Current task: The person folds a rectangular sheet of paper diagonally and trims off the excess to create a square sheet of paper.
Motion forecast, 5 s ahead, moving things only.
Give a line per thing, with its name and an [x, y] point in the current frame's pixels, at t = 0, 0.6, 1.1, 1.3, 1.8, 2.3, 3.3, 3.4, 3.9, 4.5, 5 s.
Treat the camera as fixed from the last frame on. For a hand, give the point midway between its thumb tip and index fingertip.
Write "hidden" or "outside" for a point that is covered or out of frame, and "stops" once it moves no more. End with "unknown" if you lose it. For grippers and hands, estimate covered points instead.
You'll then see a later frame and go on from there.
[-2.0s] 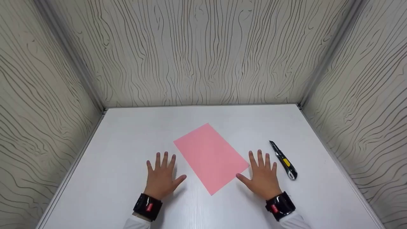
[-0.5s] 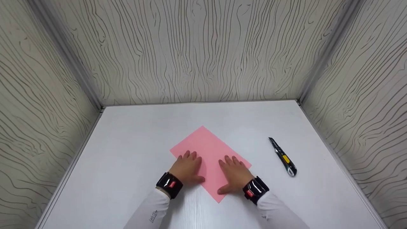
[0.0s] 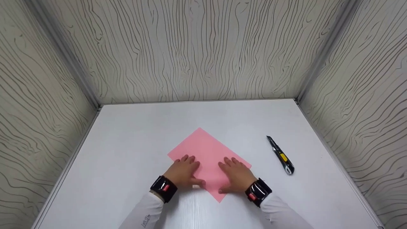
pink sheet of paper: [209, 160] [207, 157] [206, 154] [206, 154] [206, 153] [206, 151] [203, 152] stops
left hand: [207, 180] [200, 174] [198, 175] [198, 175] [201, 165] [211, 166] [217, 176] stops
right hand: [224, 182] [226, 178] [237, 169] [241, 166] [242, 164] [241, 165] [242, 164] [242, 164] [242, 163] [241, 161] [247, 163]

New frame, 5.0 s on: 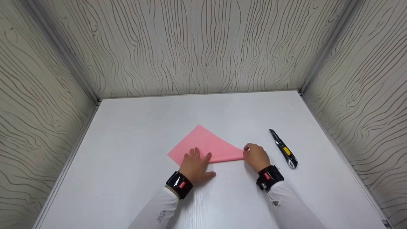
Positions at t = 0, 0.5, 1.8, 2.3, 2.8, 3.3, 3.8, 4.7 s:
right hand: [249, 157] [231, 162] [229, 171] [227, 173] stops

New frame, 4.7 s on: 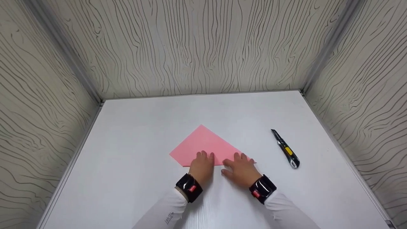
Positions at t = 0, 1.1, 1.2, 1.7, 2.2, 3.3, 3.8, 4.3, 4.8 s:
left hand: [215, 165] [215, 164] [214, 164] [212, 174] [215, 177] [216, 181] stops
right hand: [228, 173] [233, 163] [234, 163] [232, 170] [233, 173] [246, 174] [252, 178] [249, 179] [248, 180]

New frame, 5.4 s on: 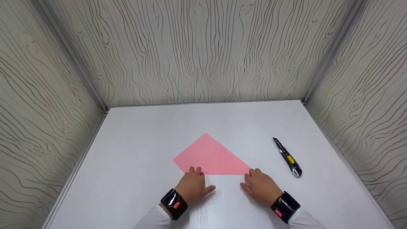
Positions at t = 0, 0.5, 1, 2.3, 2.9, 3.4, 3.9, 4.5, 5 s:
pink sheet of paper: [209, 157] [210, 157] [215, 160] [222, 165] [224, 163] [225, 154] [226, 153] [228, 156] [229, 160]
left hand: [212, 190] [211, 189] [220, 178] [224, 177] [219, 168] [202, 153] [204, 155] stops
right hand: [249, 188] [248, 190] [244, 205] [235, 163] [237, 155] [246, 145] [244, 149] [244, 151] [246, 153]

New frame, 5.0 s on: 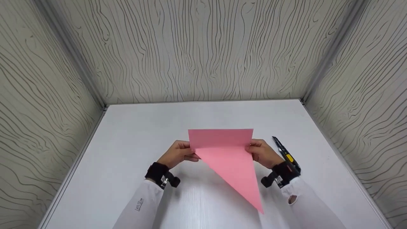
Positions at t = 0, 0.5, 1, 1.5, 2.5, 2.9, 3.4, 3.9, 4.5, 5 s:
pink sheet of paper: [230, 158] [232, 164] [231, 165] [229, 166] [225, 160] [223, 162] [224, 164] [223, 160] stops
left hand: [204, 155] [202, 154] [206, 156] [206, 157] [218, 157] [220, 157] [223, 157] [220, 155] [214, 155] [210, 155]
right hand: [246, 151] [248, 152] [243, 154] [243, 158] [236, 153] [228, 155] [228, 158] [231, 156] [234, 155] [236, 155]

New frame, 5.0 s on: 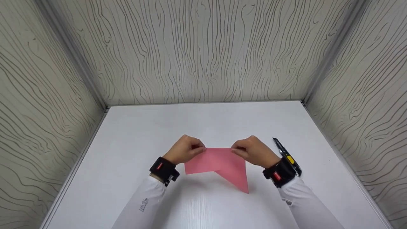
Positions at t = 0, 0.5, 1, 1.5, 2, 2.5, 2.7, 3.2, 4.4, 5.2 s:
left hand: [210, 156] [206, 155] [201, 154] [195, 149] [193, 153] [194, 138] [209, 150] [225, 192] [224, 192] [221, 189]
right hand: [236, 157] [240, 156] [244, 153] [244, 153] [245, 161] [243, 160] [244, 159] [247, 167] [289, 162] [288, 162]

